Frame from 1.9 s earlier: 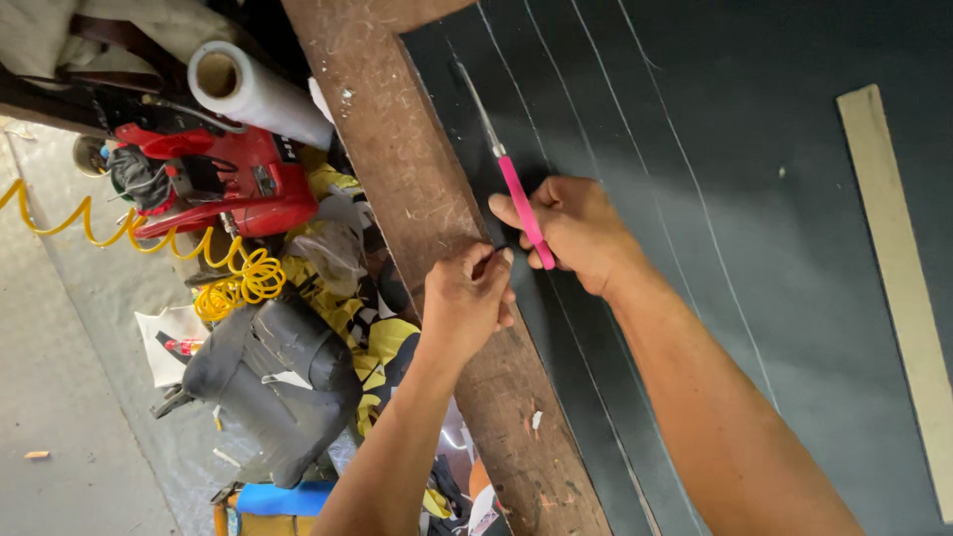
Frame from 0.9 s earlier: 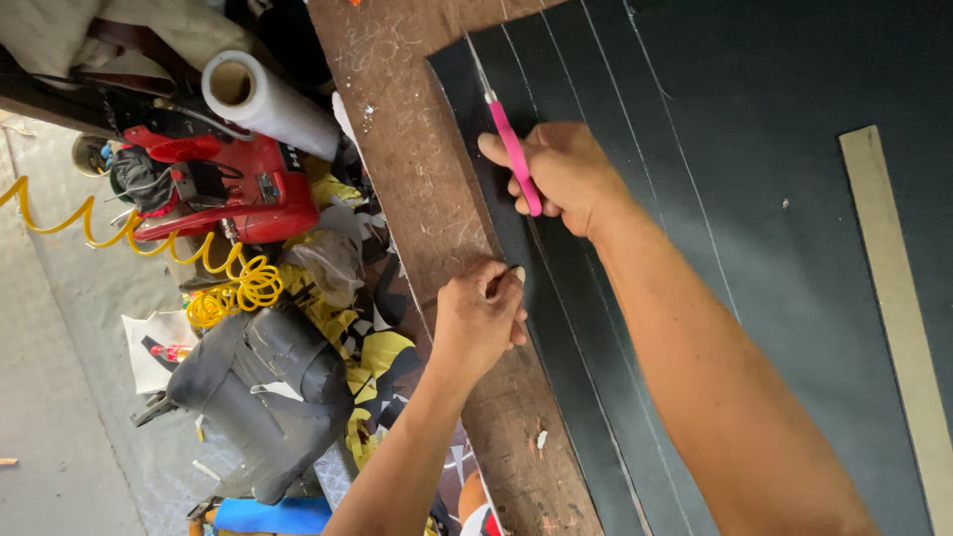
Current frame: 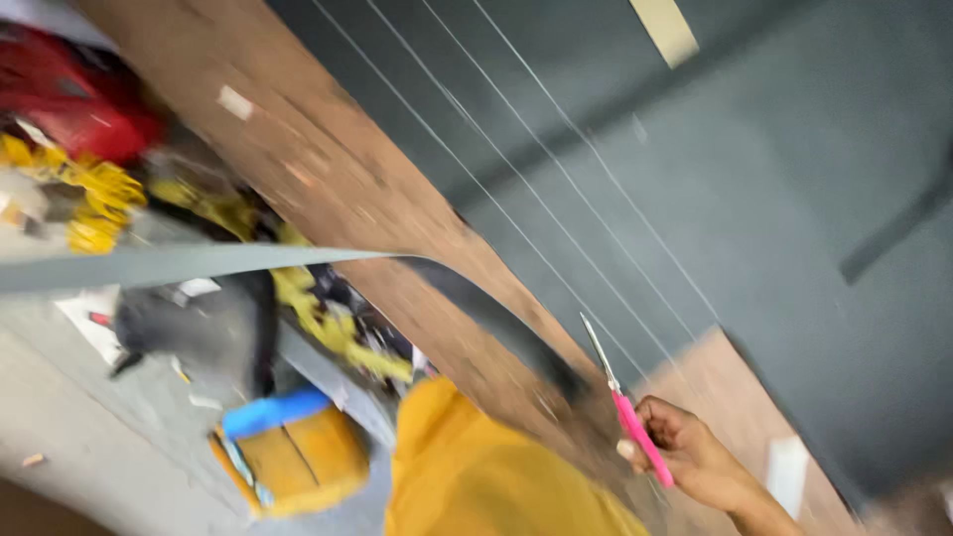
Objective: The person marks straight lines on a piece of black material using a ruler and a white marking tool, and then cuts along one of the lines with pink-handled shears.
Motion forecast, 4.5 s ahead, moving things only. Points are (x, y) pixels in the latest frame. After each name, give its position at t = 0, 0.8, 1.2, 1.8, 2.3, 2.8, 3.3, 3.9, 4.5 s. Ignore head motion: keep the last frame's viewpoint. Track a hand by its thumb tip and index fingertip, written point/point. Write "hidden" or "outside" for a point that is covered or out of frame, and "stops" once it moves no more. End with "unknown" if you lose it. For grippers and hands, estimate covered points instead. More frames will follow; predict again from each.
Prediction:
pink-handled shears: (621, 399) (659, 453) (656, 446) (648, 433) (642, 431) (642, 428) (637, 423) (629, 418) (618, 403)
cut black strip with grey backing: (305, 256) (517, 370) (333, 438) (544, 512) (567, 507) (560, 513) (551, 520) (548, 529) (545, 535)
black sheet marked with white lines: (700, 194) (700, 194) (700, 194) (700, 194) (737, 318) (732, 322) (731, 320) (727, 327) (723, 327)
left hand: (124, 259)/(136, 252) (548, 416)/(557, 394) (297, 423)/(279, 400) (590, 440)/(581, 416) (598, 409)/(601, 416) (595, 409)/(599, 420) (593, 413)/(597, 416) (598, 416)/(601, 428) (600, 421)/(602, 436)
right hand: (617, 437)/(629, 426) (675, 489)/(652, 475) (664, 495)/(673, 486) (658, 477)/(669, 468) (652, 477)/(663, 468) (653, 473)/(666, 467) (649, 469)/(662, 464) (638, 463)/(650, 453) (627, 454)/(644, 440)

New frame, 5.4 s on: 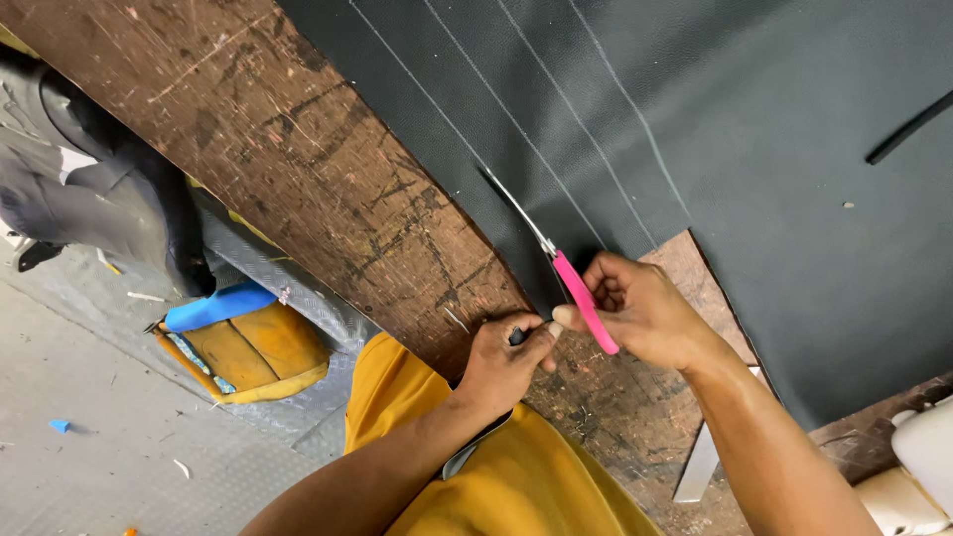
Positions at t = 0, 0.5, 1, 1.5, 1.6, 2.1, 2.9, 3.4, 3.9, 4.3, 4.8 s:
pink-handled shears: (557, 259) (552, 236) (540, 217) (537, 202) (542, 204) (522, 173) (463, 106) (426, 57) (389, 30) outside outside
cut black strip with grey backing: (474, 444) (471, 441) (466, 449) (466, 452) (464, 451) (457, 454) (551, 360) (557, 366) (562, 382) (509, 381) (417, 380)
black sheet marked with white lines: (707, 156) (703, 152) (699, 141) (701, 144) (696, 141) (696, 135) (684, 107) (683, 89) (675, 68) (684, 67) (695, 51)
left hand: (555, 330)/(557, 338) (556, 340)/(557, 346) (562, 346)/(564, 351) (567, 358)/(567, 366) (566, 359)/(565, 371) (568, 362)/(560, 379) (577, 369)/(567, 382) (576, 378)/(567, 383) (580, 391)/(582, 384) (570, 395)/(577, 386) (569, 371)/(572, 365)
right hand: (566, 318)/(586, 308) (561, 298)/(584, 289) (547, 280)/(573, 270) (539, 261)/(565, 253) (543, 260)/(572, 259) (525, 234)/(549, 232) (467, 172)/(500, 168) (432, 131)/(466, 124) (396, 103)/(440, 101) (365, 56)/(414, 66) (338, 24)/(398, 39)

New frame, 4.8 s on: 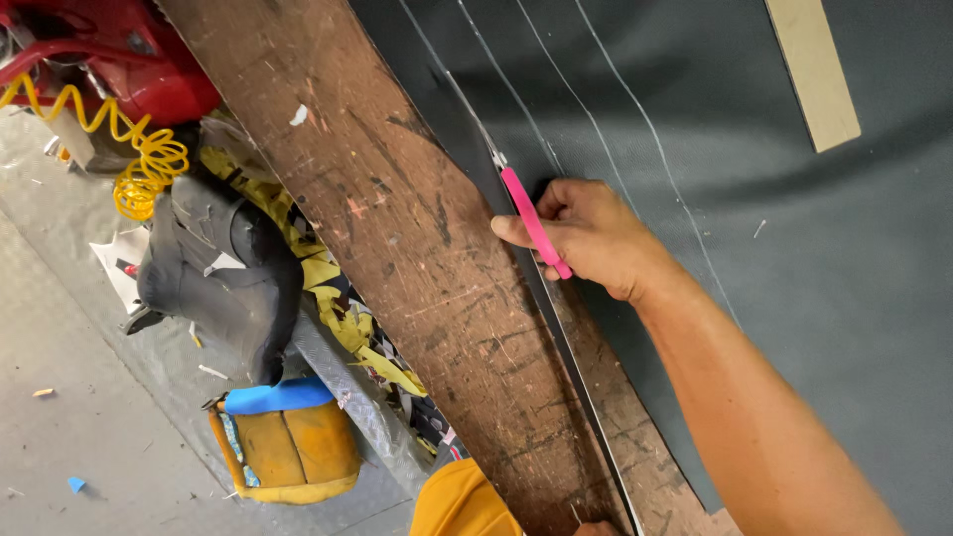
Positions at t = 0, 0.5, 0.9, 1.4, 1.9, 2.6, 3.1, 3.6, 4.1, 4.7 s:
pink-handled shears: (506, 173) (474, 197) (463, 181) (488, 188) (469, 163) (431, 106) (403, 73) (379, 37) outside outside
cut black strip with grey backing: (467, 498) (361, 476) (357, 290) (385, 279) (379, 276) (381, 281) (380, 283) (400, 204) (400, 201) (412, 214)
black sheet marked with white lines: (737, 231) (740, 191) (740, 191) (635, 78) (617, 74) (611, 57) (596, 45) (577, 27) outside outside
left hand: (597, 513)/(599, 506) (327, 362)/(334, 346) (386, 151)/(387, 178) (430, 176)/(440, 189) (430, 179)/(435, 192) (431, 185)/(437, 199) (433, 189)/(438, 206) (433, 185)/(437, 202) (434, 183)/(434, 203) (441, 196)/(440, 212)
right hand: (498, 225)/(531, 233) (470, 249)/(507, 251) (469, 244)/(509, 237) (483, 238)/(513, 236) (468, 225)/(499, 215) (423, 159)/(460, 165) (395, 124)/(439, 132) (371, 88)/(417, 100) (337, 43)/(392, 56) outside/(365, 17)

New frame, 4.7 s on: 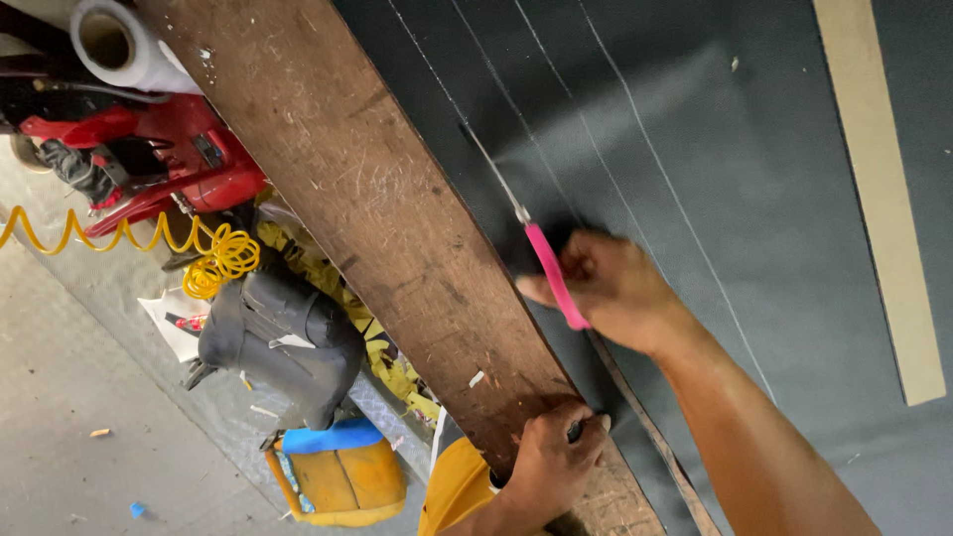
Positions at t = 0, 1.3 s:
pink-handled shears: (532, 228) (480, 158)
cut black strip with grey backing: (573, 432) (583, 451)
black sheet marked with white lines: (722, 246) (712, 203)
left hand: (603, 422)/(598, 432) (610, 445)/(614, 443)
right hand: (525, 290)/(563, 291) (469, 217)/(512, 225)

